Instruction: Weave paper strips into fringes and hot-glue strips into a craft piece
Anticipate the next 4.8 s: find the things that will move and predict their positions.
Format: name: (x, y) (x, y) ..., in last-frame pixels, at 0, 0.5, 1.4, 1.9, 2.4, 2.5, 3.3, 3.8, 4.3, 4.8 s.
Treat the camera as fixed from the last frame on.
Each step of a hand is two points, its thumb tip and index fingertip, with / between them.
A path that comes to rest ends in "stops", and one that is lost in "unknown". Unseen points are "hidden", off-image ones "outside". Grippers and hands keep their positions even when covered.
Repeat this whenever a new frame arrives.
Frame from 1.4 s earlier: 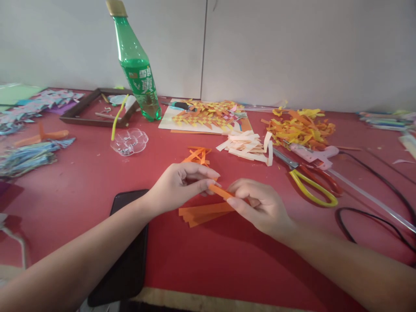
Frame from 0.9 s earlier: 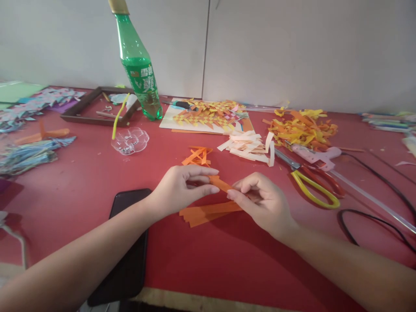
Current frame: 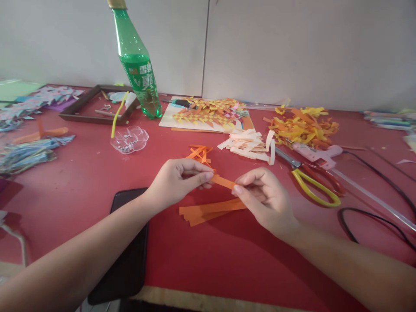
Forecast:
orange paper strip: hidden hidden (206, 203) (229, 204) (223, 191) (221, 186) (225, 185) (222, 185) hidden hidden
orange paper strip: hidden hidden hidden (206, 211) (206, 211) (206, 211) (206, 211) (206, 211) (200, 204) (209, 211)
left hand: (215, 176)/(211, 177) (210, 170)/(207, 174) (186, 160)/(188, 143) (209, 166)/(211, 160) (213, 170)/(218, 171) (219, 189)/(220, 170) (218, 184)/(216, 179) (215, 180)/(213, 177) (191, 156)/(190, 148) (201, 161)/(203, 159)
right hand: (236, 187)/(244, 187) (233, 190)/(241, 192) (222, 208)/(217, 209) (233, 207)/(224, 205) (227, 200)/(235, 201) (227, 199)/(235, 198) (234, 190)/(236, 185) (232, 191)/(235, 190) (218, 215)/(215, 210) (227, 214)/(225, 221)

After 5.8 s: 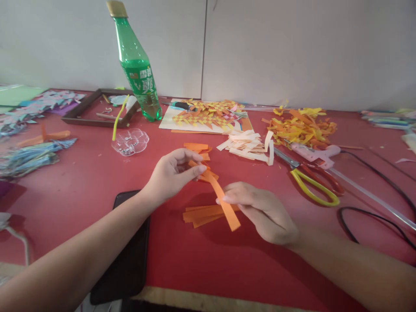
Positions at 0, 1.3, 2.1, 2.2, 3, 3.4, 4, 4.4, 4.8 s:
orange paper strip: (220, 194) (223, 190) (221, 178) (222, 181) (222, 180) (209, 166) hidden hidden hidden
orange paper strip: hidden hidden hidden hidden hidden hidden (210, 206) (220, 194) (221, 221)
left hand: (208, 168)/(200, 164) (220, 190)/(217, 182) (213, 177)/(206, 172) (213, 177)/(206, 173) (213, 175)/(206, 174) (201, 164)/(193, 164) (183, 161)/(183, 145) (215, 187)/(213, 179) (217, 188)/(213, 176)
right hand: (243, 202)/(223, 202) (228, 193)/(234, 192) (229, 190)/(237, 179) (228, 192)/(237, 176) (232, 183)/(238, 183) (224, 203)/(228, 195) (220, 212)/(219, 218) (230, 203)/(226, 204) (227, 222)/(220, 222)

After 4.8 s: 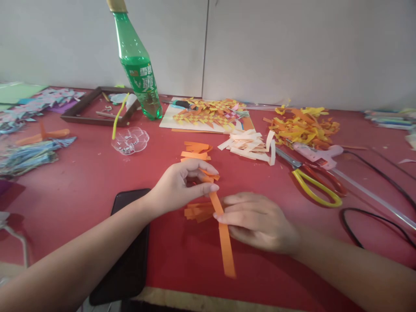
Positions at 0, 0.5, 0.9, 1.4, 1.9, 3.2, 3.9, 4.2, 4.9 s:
orange paper strip: (222, 222) (221, 188) (222, 188) (225, 184) (224, 179) hidden hidden hidden hidden
orange paper strip: hidden hidden hidden hidden hidden (212, 210) (222, 198) (227, 198) (225, 187)
left hand: (218, 188)/(214, 176) (214, 179)/(222, 179) (220, 194)/(221, 182) (218, 184)/(218, 178) (213, 178)/(213, 175) unknown
right hand: (229, 223)/(221, 223) (234, 191)/(245, 201) (232, 189)/(244, 199) (238, 187)/(242, 185) (238, 183)/(242, 182) (221, 216)/(225, 221) (241, 214)/(217, 213) (234, 208)/(236, 217) (233, 193)/(239, 190)

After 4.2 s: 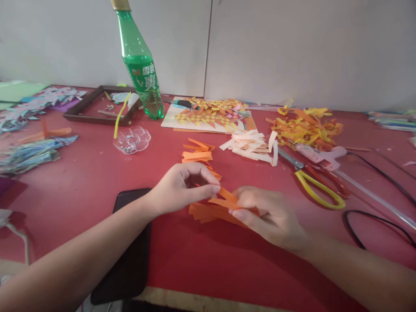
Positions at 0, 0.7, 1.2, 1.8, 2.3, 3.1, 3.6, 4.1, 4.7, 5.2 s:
orange paper strip: (229, 198) (228, 188) (231, 183) (216, 166) hidden hidden hidden hidden hidden hidden
orange paper strip: hidden hidden hidden hidden (212, 206) (221, 193) (233, 202) (224, 181) (234, 195) (232, 190)
left hand: (220, 190)/(215, 189) (222, 193)/(224, 177) (219, 182)/(214, 180) (204, 166)/(200, 166) (193, 160)/(189, 143) (195, 155)/(201, 157) (217, 181)/(214, 180) (224, 204)/(223, 161) (231, 196)/(225, 188) (224, 189)/(215, 184)
right hand: (236, 209)/(238, 218) (235, 194)/(241, 190) (241, 188)/(246, 185) (231, 198)/(235, 190) (222, 210)/(223, 214) (235, 206)/(226, 201) (236, 203)/(226, 204) (232, 192)/(237, 191) (243, 198)/(238, 197) (245, 193)/(244, 190)

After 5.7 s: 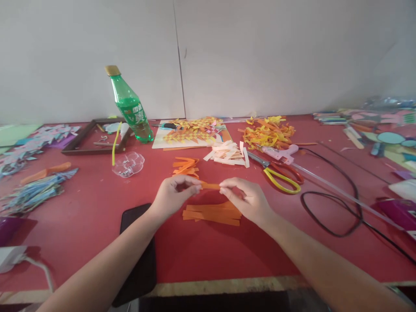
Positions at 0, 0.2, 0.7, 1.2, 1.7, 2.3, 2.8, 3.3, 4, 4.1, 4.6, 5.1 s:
orange paper strip: hidden hidden (206, 212) (212, 202) (211, 206) (212, 194) (212, 199) (213, 194) (213, 192) (213, 192) hidden hidden
orange paper strip: hidden hidden hidden hidden hidden hidden hidden hidden hidden hidden (210, 211) (215, 201)
left hand: (198, 184)/(196, 182) (182, 175)/(181, 173) (187, 180)/(190, 179) (204, 196)/(203, 192) (206, 195)/(204, 184) (208, 203)/(210, 185) (208, 198)/(207, 193) (205, 191)/(204, 187) (203, 188)/(202, 185) (202, 187)/(201, 185) (186, 179)/(185, 161) (206, 198)/(208, 198)
right hand: (223, 190)/(221, 189) (213, 215)/(216, 205) (213, 210)/(217, 215) (218, 205)/(217, 208) (218, 222)/(221, 224) (216, 201)/(226, 201) (215, 203)/(226, 204) (221, 200)/(227, 193) (223, 195)/(230, 196) (223, 195)/(229, 195) (216, 211)/(221, 211) (220, 205)/(215, 202)

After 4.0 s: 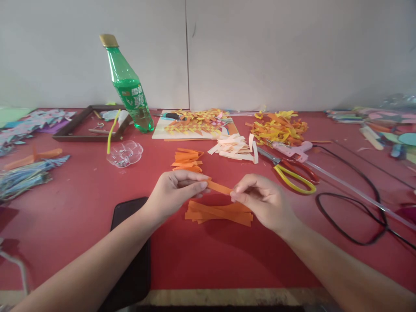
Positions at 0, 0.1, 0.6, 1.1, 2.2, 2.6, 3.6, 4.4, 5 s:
orange paper strip: hidden hidden (213, 209) (221, 198) (220, 199) (223, 199) hidden hidden hidden
orange paper strip: hidden hidden hidden hidden hidden hidden (215, 209) (219, 199) (219, 197)
left hand: (209, 183)/(207, 180) (207, 182)/(206, 179) (189, 173)/(188, 152) (211, 195)/(213, 194) (210, 202)/(218, 188) (215, 199)/(216, 197) (182, 168)/(179, 160) (210, 188)/(211, 192) (216, 199)/(210, 194)
right hand: (231, 192)/(239, 193) (231, 191)/(237, 192) (221, 210)/(226, 210) (227, 203)/(221, 200) (229, 199)/(237, 191) (230, 201)/(234, 190) (221, 211)/(226, 206) (231, 206)/(220, 200) (227, 209)/(237, 213)

